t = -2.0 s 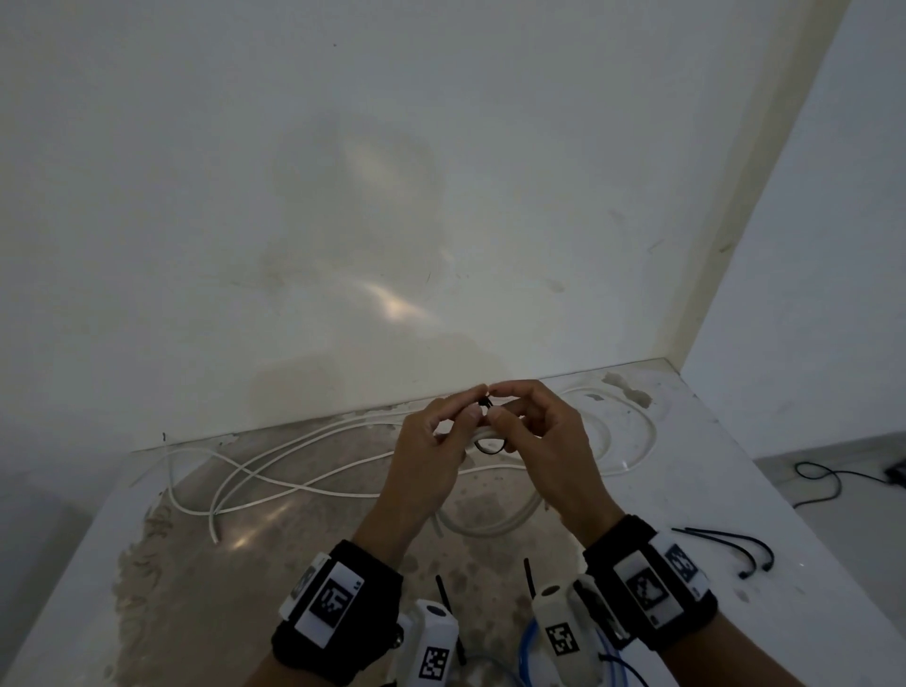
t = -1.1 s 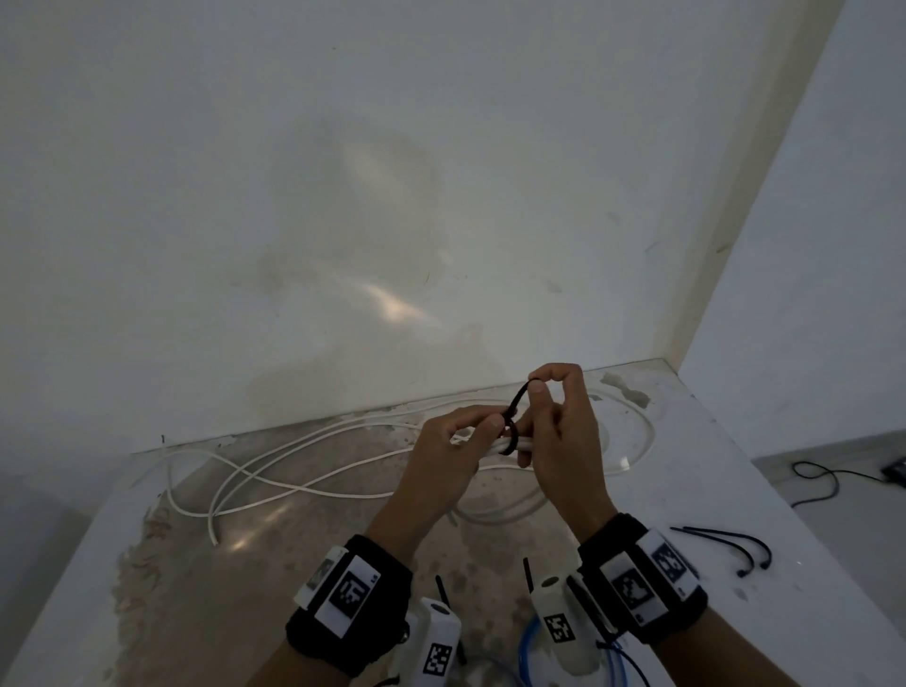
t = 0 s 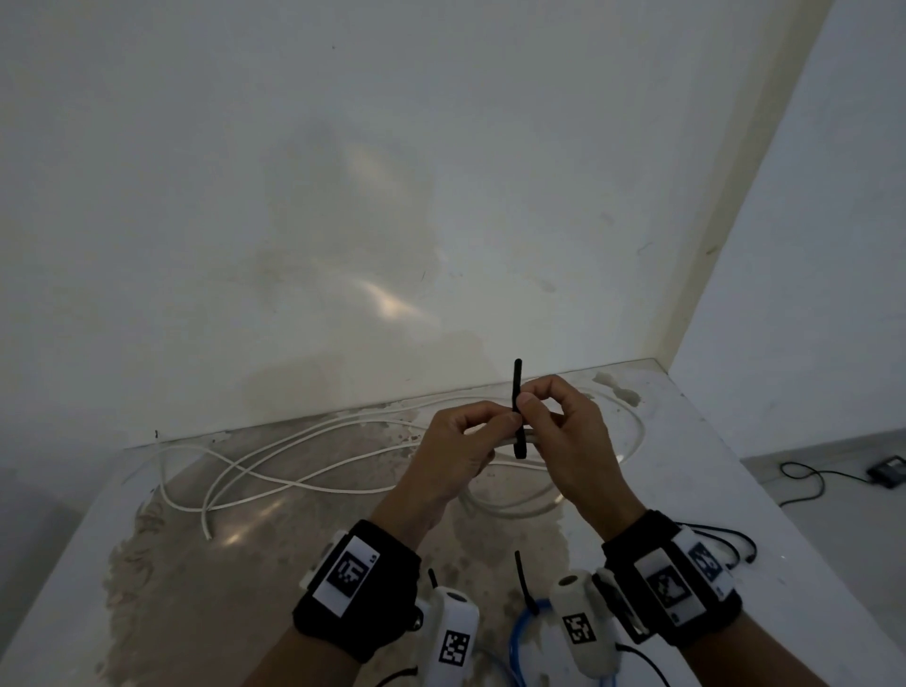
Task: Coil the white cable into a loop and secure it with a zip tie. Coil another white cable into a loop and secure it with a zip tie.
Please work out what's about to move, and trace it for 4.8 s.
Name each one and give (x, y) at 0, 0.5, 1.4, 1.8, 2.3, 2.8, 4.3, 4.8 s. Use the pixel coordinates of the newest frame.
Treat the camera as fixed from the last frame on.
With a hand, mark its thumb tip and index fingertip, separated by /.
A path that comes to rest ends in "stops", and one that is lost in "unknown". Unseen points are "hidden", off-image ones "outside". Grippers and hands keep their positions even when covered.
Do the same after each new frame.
short white cable coil: (510, 499) (519, 503) (524, 513) (530, 523) (514, 536) (378, 641) outside outside
black zip tie: (518, 407) (520, 401) (552, 396) (547, 406) (516, 432) (359, 549) (337, 632) (337, 632)
long white cable: (351, 418) (351, 418) (351, 418) (351, 418) (351, 418) (351, 418) (351, 418) (306, 441)
left hand: (514, 412)/(527, 424) (517, 420)/(532, 433) (539, 421)/(550, 444) (541, 435)/(543, 464) (504, 466)/(512, 479) (349, 585)/(364, 611) outside/(333, 648) unknown
right hand: (524, 394)/(520, 408) (542, 400)/(524, 409) (549, 403)/(545, 411) (543, 416)/(537, 431) (527, 436)/(512, 442) (438, 582)/(426, 580) (326, 486)/(323, 479) (220, 493)/(215, 493)

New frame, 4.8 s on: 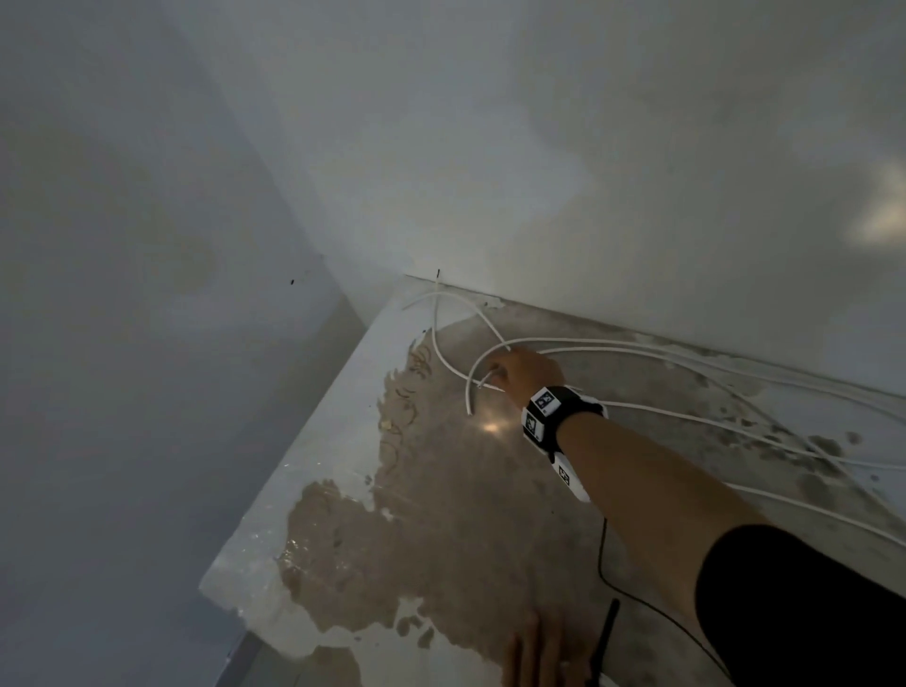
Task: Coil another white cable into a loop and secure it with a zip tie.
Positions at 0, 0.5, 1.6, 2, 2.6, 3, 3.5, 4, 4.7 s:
long white cable: (580, 347) (674, 371) outside outside outside outside outside outside outside
right hand: (493, 374)/(487, 370) (574, 380)/(574, 400) outside outside outside unknown

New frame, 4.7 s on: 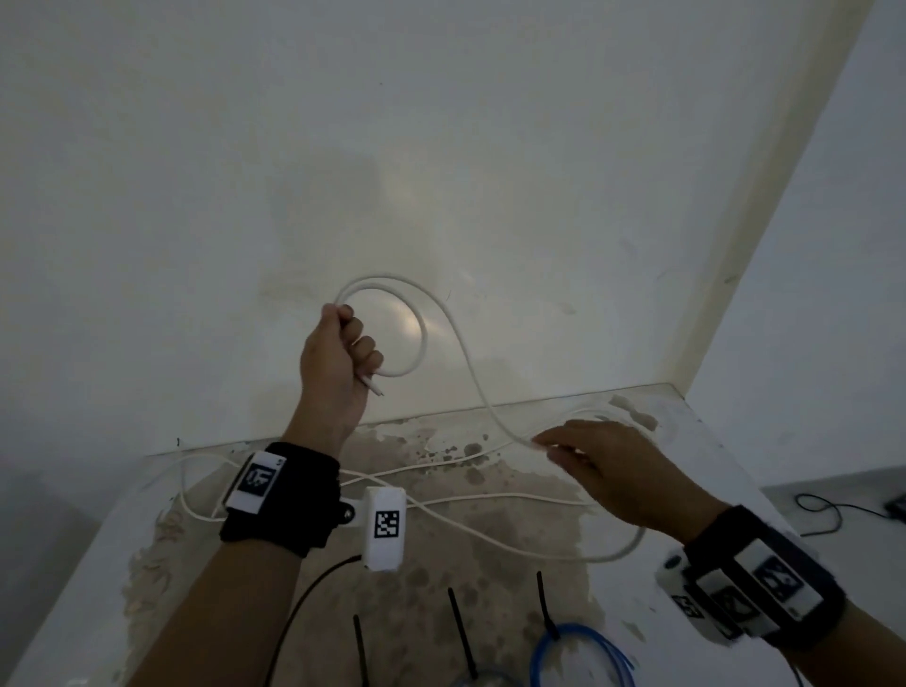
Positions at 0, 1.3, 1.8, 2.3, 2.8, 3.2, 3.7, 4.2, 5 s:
long white cable: (403, 329) (423, 393) (438, 412) (509, 449) (395, 373) (417, 394) (504, 439) (429, 377) (424, 374)
left hand: (325, 307)/(343, 320) (391, 324)/(410, 332) (425, 351)/(448, 356) (493, 387)/(528, 417) (350, 322)/(364, 342) (386, 340)/(407, 363) (474, 368)/(488, 404) (376, 327)/(400, 359) (378, 317)/(401, 352)
right hand: (554, 444)/(536, 438) (464, 494)/(453, 439) (491, 451)/(467, 459) (517, 384)/(516, 385) (555, 437)/(538, 441) (493, 491)/(476, 490) (527, 340)/(515, 342) (512, 492)/(492, 500) (511, 499)/(489, 456)

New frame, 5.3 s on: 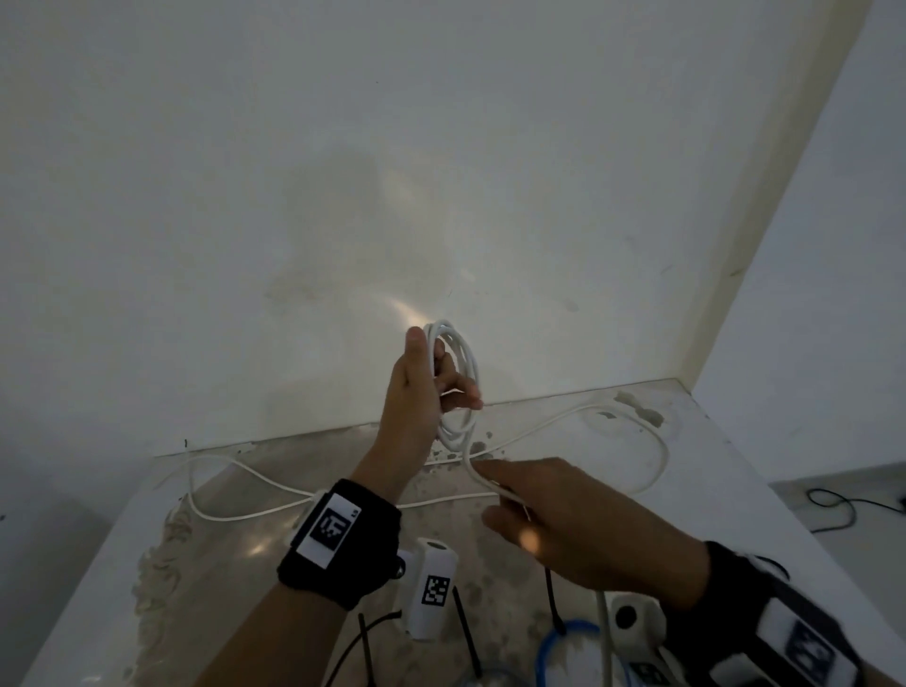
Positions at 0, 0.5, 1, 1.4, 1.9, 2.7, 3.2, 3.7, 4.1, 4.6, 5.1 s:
long white cable: (453, 387) (523, 466) (438, 389) (450, 400) (502, 440) (536, 511) (559, 487) (605, 495) (611, 505) (591, 499) (550, 486)
black zip tie: (746, 563) (746, 563) (746, 563) (746, 563) (746, 563) (746, 563) (746, 563) (746, 563) (746, 563) (739, 568) (698, 531)
left hand: (420, 328)/(450, 374) (514, 415)/(526, 463) (391, 335)/(409, 365) (408, 344)/(430, 373) (489, 380)/(527, 429) (538, 410)/(529, 457) (526, 415)/(548, 456) (571, 425)/(593, 454) (592, 431)/(578, 473) (562, 432)/(550, 471) (518, 425)/(511, 467)
right hand: (476, 510)/(464, 488) (505, 476)/(507, 468) (561, 441)/(537, 436) (493, 513)/(463, 524) (494, 434)/(487, 451) (551, 416)/(528, 437) (597, 429)/(573, 449) (653, 452)/(626, 470) (679, 490)/(652, 486) (781, 605)/(760, 589) (730, 581)/(727, 578)

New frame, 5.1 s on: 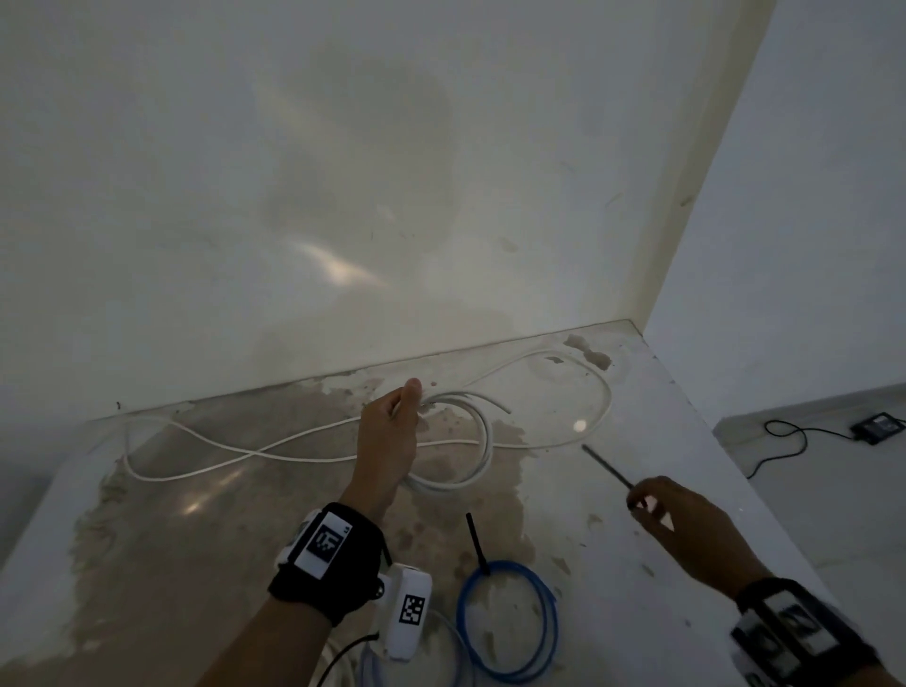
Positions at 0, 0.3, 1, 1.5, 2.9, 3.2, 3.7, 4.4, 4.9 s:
long white cable: (450, 441) (432, 433) (407, 455) (389, 450) (403, 479) (406, 477) stops
black zip tie: (617, 475) (485, 470) (402, 368) (418, 360) (415, 399) (420, 404) (416, 408) stops
left hand: (418, 379)/(409, 423) (398, 372)/(386, 419) (381, 374)/(393, 427) (363, 377)/(396, 417) (394, 386)/(419, 385) (394, 381)/(418, 382) (383, 382)/(407, 400) (391, 384)/(415, 403) (392, 381)/(413, 394)
right hand: (642, 521)/(638, 518) (529, 437)/(511, 443) (416, 404)/(413, 392) (426, 374)/(423, 368) (417, 395)/(414, 376) (423, 395)/(418, 384) (418, 396)/(413, 386) (423, 401)/(416, 390) (413, 399)/(412, 396)

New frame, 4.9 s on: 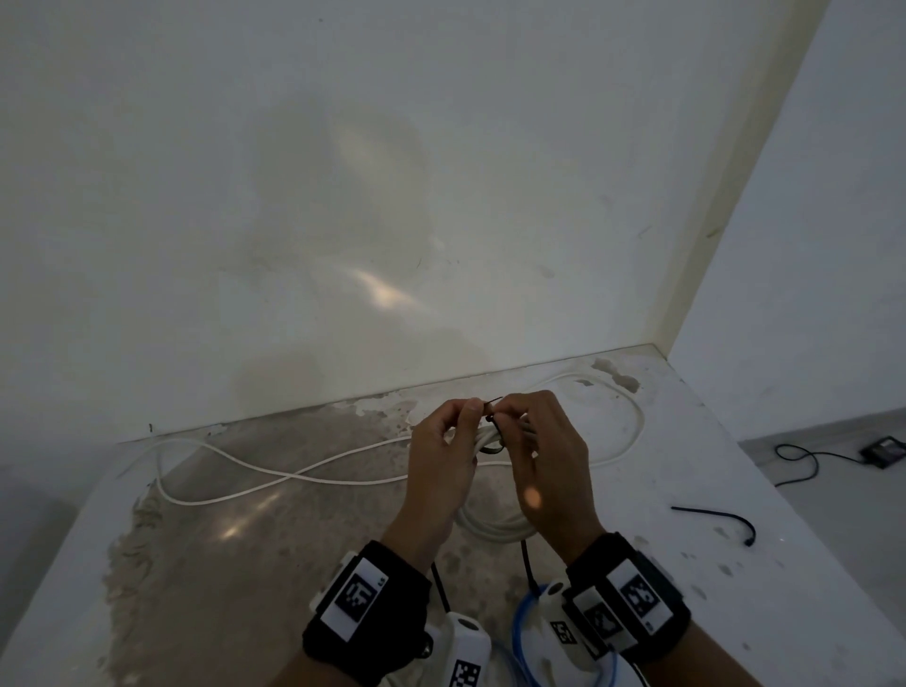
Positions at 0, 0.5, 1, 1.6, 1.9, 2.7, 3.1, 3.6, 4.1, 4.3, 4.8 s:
long white cable: (495, 487) (498, 485) (502, 482) (502, 481) (503, 483) (504, 496) (509, 506) (511, 513) (517, 511) (517, 515) (525, 525)
black zip tie: (494, 426) (496, 422) (505, 423) (513, 421) (514, 423) (502, 432) (509, 439) (517, 434) (525, 422) stops
left hand: (474, 399)/(494, 411) (474, 402)/(492, 414) (479, 406)/(496, 422) (485, 406)/(501, 422) (489, 408)/(504, 422) (485, 414)/(506, 420) (491, 416)/(509, 427) (503, 425)/(521, 437) (513, 426)/(524, 441) (520, 436)/(525, 455) (532, 447)/(534, 464)
right hand: (503, 416)/(496, 413) (505, 417)/(508, 416) (516, 410)/(518, 411) (526, 411)/(523, 412) (530, 413)/(527, 414) (514, 418)/(511, 416) (517, 411)/(516, 411) (531, 417)/(523, 416) (533, 404)/(532, 404) (536, 403)/(530, 403) (526, 422)/(520, 433)

